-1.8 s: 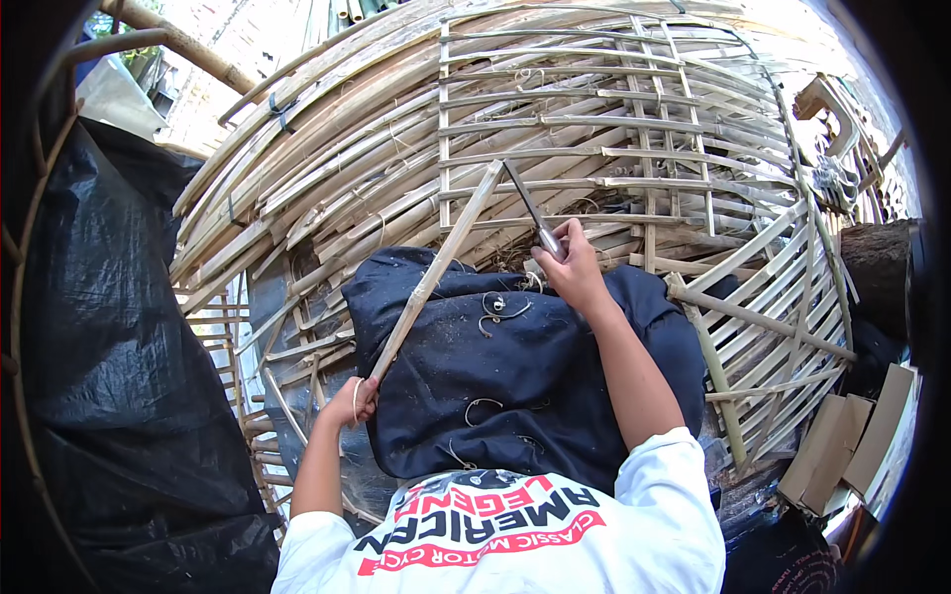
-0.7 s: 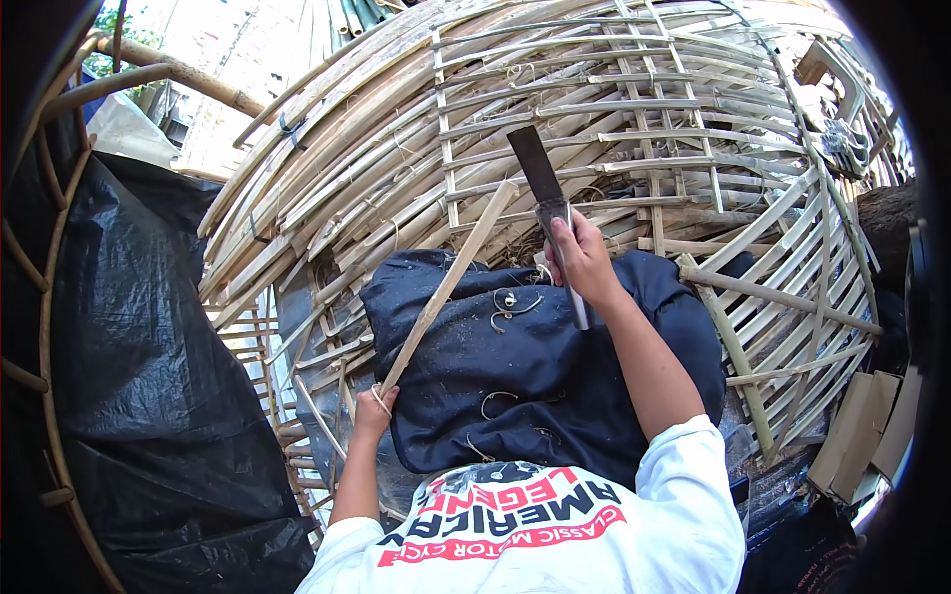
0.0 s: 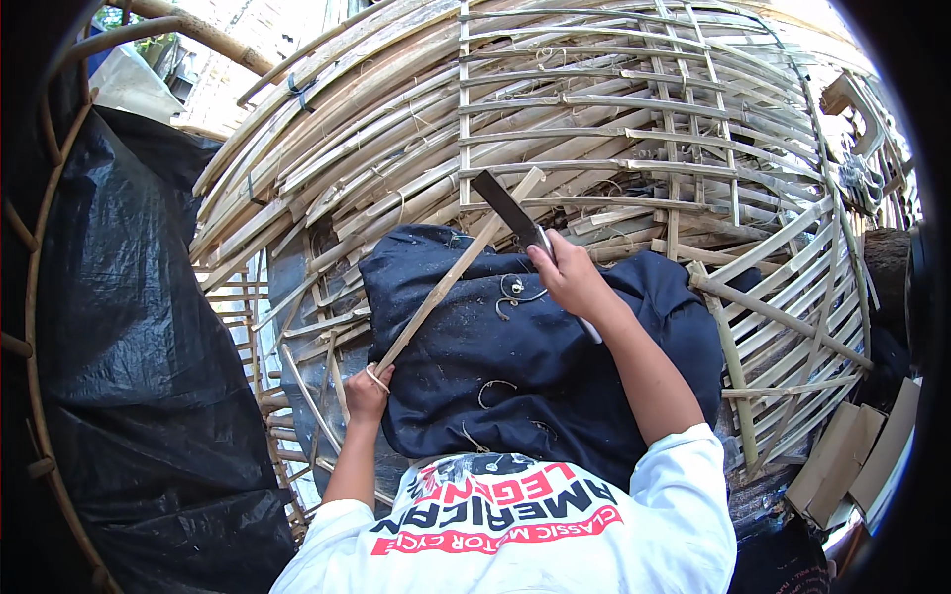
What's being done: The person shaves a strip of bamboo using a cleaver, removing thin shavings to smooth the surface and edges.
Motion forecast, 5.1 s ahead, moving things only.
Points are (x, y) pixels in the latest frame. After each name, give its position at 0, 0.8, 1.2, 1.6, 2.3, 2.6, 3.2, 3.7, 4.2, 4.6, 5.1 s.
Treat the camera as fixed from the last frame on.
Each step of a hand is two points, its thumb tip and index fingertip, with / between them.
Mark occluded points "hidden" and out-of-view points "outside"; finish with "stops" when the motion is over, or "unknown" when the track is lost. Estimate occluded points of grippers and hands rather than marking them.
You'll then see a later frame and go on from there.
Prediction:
flat bamboo strip: (450, 279) (446, 282) (449, 287) (450, 285) (448, 286) (445, 284) (444, 274) (440, 262) (448, 270) stops
cleaver with metal handle: (532, 238) (529, 236) (529, 246) (542, 228) (553, 218) (551, 222) (526, 251) (506, 252) (524, 230) (499, 247) (510, 248)
right hand: (533, 249)/(542, 255) (530, 250)/(540, 258) (532, 255)/(544, 263) (543, 240)/(550, 253) (550, 233)/(551, 243) (544, 239)/(547, 255) (523, 265)/(535, 266) (507, 265)/(518, 265) (514, 246)/(524, 255) (499, 261)/(511, 270) (500, 263)/(513, 265)

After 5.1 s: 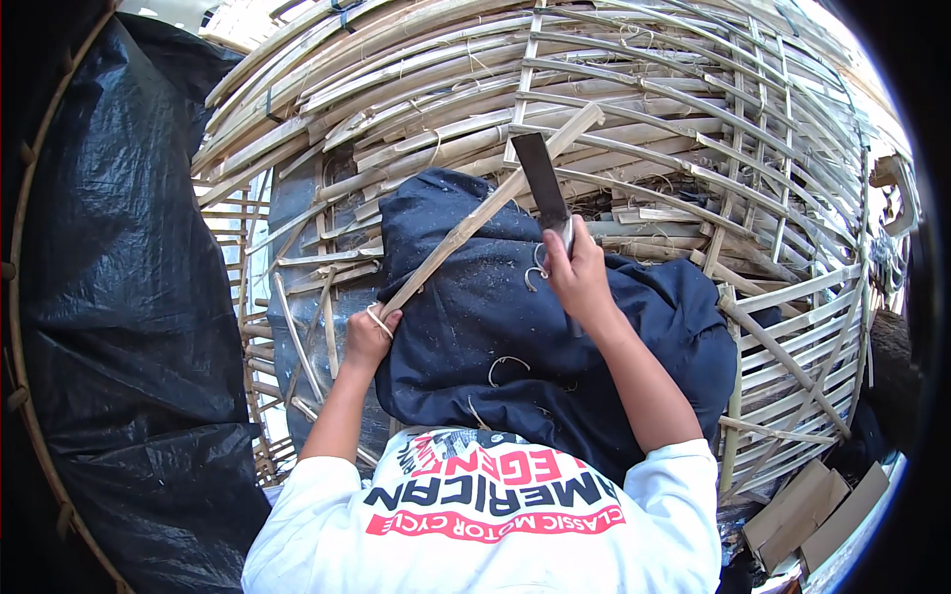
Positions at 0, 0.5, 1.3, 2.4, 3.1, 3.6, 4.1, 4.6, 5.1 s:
flat bamboo strip: (475, 220) (473, 225) (480, 212) (479, 217) (465, 235) stops
cleaver with metal handle: (556, 221) (515, 257) (540, 221) (557, 229) (457, 288) (473, 279) (474, 285) (468, 280) (474, 270)
left hand: (399, 309)/(387, 315) (399, 311)/(383, 315) (403, 305)/(387, 309) (404, 302)/(393, 306) (421, 320)/(420, 325) (424, 322)/(422, 328) stops
right hand: (543, 236)/(553, 241) (514, 270)/(527, 267) (528, 240)/(537, 250) (553, 240)/(558, 250) (471, 311)/(469, 278) (468, 301)/(508, 281) (465, 309)/(508, 289) (460, 306)/(508, 289) (463, 294)/(511, 282)

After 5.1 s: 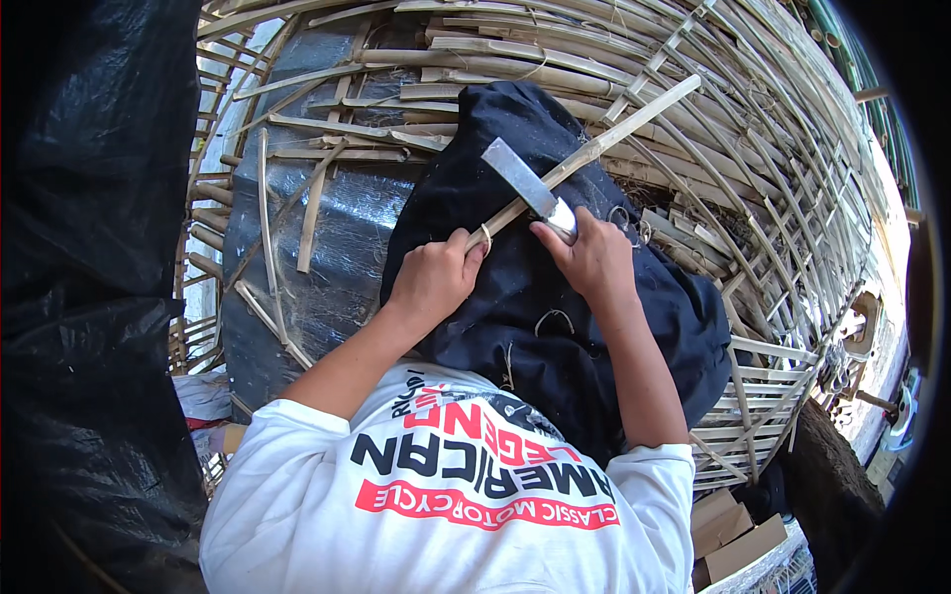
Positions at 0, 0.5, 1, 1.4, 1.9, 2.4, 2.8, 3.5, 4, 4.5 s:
flat bamboo strip: (560, 174) (563, 169) (563, 171) (568, 169) (572, 173) (571, 166) (577, 166) (564, 157) (570, 154) (563, 162)
cleaver with metal handle: (551, 208) (535, 217) (533, 216) (521, 214) (526, 220) (620, 197) (545, 218) (584, 186) (542, 217) (533, 216)
left hand: (480, 246)/(464, 250) (480, 245)/(462, 249) (474, 244)/(458, 245) (482, 240)/(462, 243) (478, 238)/(463, 240) (486, 234)/(469, 239) (474, 217)/(460, 248) (476, 213)/(455, 246) (490, 229)/(476, 235) (483, 231)/(473, 232)
right hand: (534, 229)/(580, 236) (522, 242)/(571, 243) (521, 239)/(571, 235) (511, 236)/(558, 242) (514, 244)/(563, 240) (604, 206)/(621, 227) (526, 242)/(572, 237) (564, 198)/(598, 215) (524, 237)/(571, 242) (519, 237)/(569, 240)

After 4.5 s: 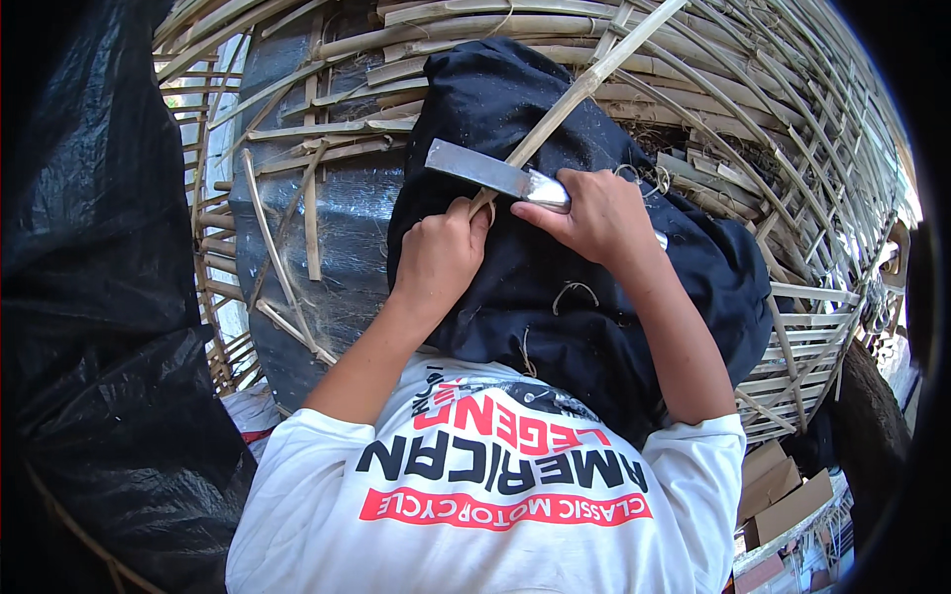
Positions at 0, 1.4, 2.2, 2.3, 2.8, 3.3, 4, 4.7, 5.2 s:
flat bamboo strip: (553, 119) (558, 123) (476, 70) (496, 49) (600, 105) (557, 278) (530, 173) stops
cleaver with metal handle: (529, 186) (723, 127) (645, 246) (628, 260) (732, 337) (761, 367) (612, 240) (609, 176) (632, 147)
left hand: (479, 212)/(469, 214) (491, 211)/(476, 219) (436, 217)/(465, 246) (490, 210)/(534, 229) (650, 284)/(656, 268) (433, 211)/(436, 152) (443, 241)/(428, 265) (457, 245)/(430, 258) (461, 245)/(436, 257)
right hand: (517, 214)/(576, 205) (712, 129)/(727, 158) (627, 256)/(627, 275) (599, 288)/(606, 299) (654, 351)/(685, 346) (706, 396)/(733, 378) (597, 265)/(620, 249) (593, 200)/(635, 183) (616, 174)/(656, 173)

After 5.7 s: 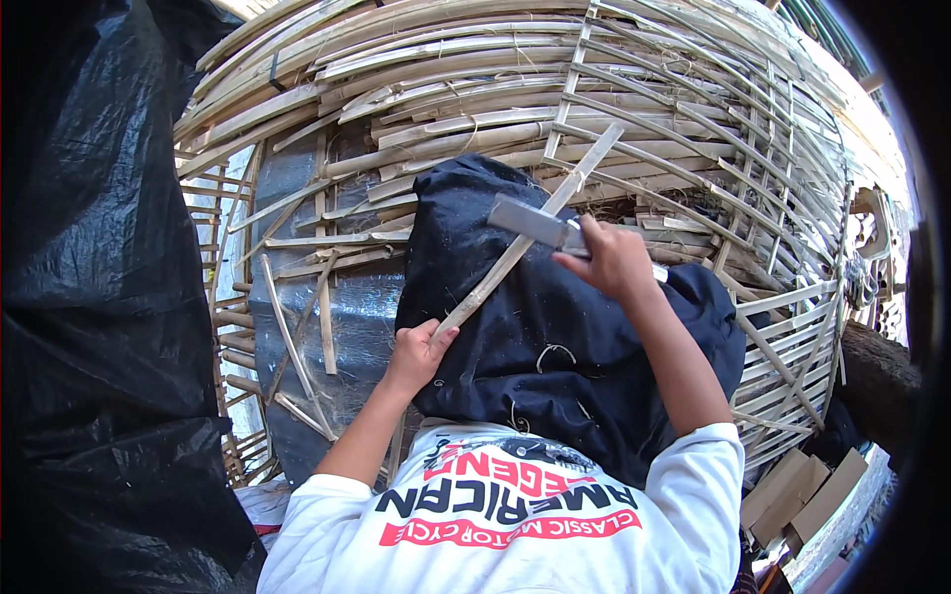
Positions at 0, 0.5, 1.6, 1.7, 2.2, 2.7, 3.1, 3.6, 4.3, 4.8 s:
flat bamboo strip: (510, 258) (506, 254) (515, 255) (514, 255) (518, 259) (521, 254) (522, 244) (517, 244) (529, 236) (528, 218)
cleaver with metal handle: (566, 236) (560, 251) (675, 184) (652, 217) (537, 265) (575, 236) (613, 199) (593, 208) (603, 212) (701, 217)
left hand: (458, 327)/(439, 341) (456, 327)/(436, 342) (461, 329)/(436, 344) (461, 331)/(437, 343) (463, 326)/(444, 334) (465, 323)/(442, 331) (472, 307)/(447, 317) (467, 307)/(444, 318) stops
right hand: (559, 254)/(590, 234) (562, 272)/(586, 239) (665, 189)/(666, 211) (634, 225)/(647, 231) (528, 287)/(567, 274) (564, 259)/(601, 252) (599, 212)/(632, 222) (586, 220)/(618, 218) (597, 231)/(630, 221) (691, 221)/(707, 231)

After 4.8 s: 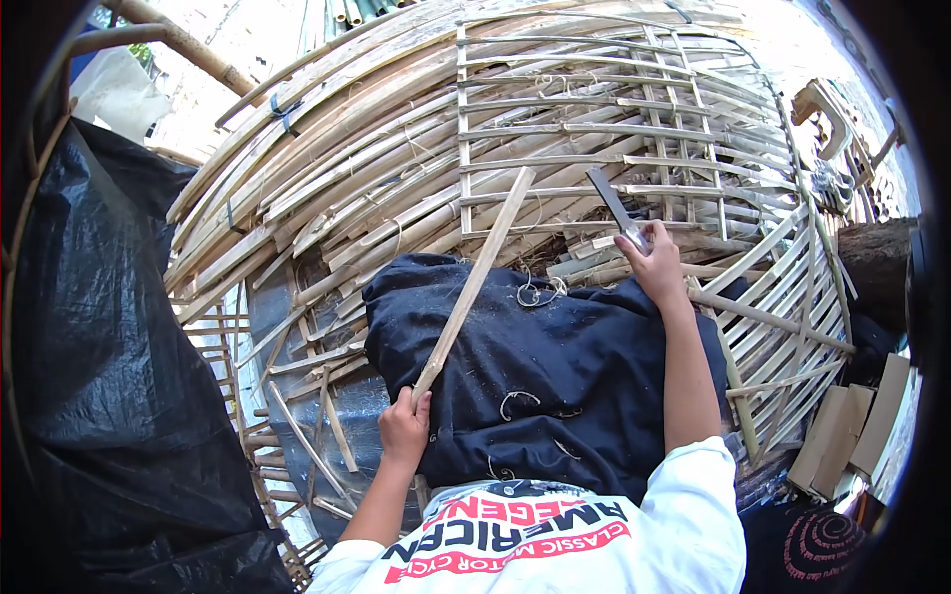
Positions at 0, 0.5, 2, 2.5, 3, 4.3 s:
flat bamboo strip: (468, 296) (455, 289) (488, 322) (486, 334) (481, 342) (490, 350)
cleaver with metal handle: (629, 227) (649, 225) (547, 291) (567, 277) (565, 289) (583, 295)
left hand: (430, 392)/(416, 404) (422, 391)/(408, 404) (439, 394)/(419, 406) (442, 393)/(423, 403) (441, 395)/(421, 406) (449, 402)/(422, 403)
right hand: (617, 237)/(642, 237) (655, 212)/(640, 225) (547, 302)/(555, 309) (561, 285)/(569, 296) (562, 301)/(570, 306) (575, 299)/(580, 312)

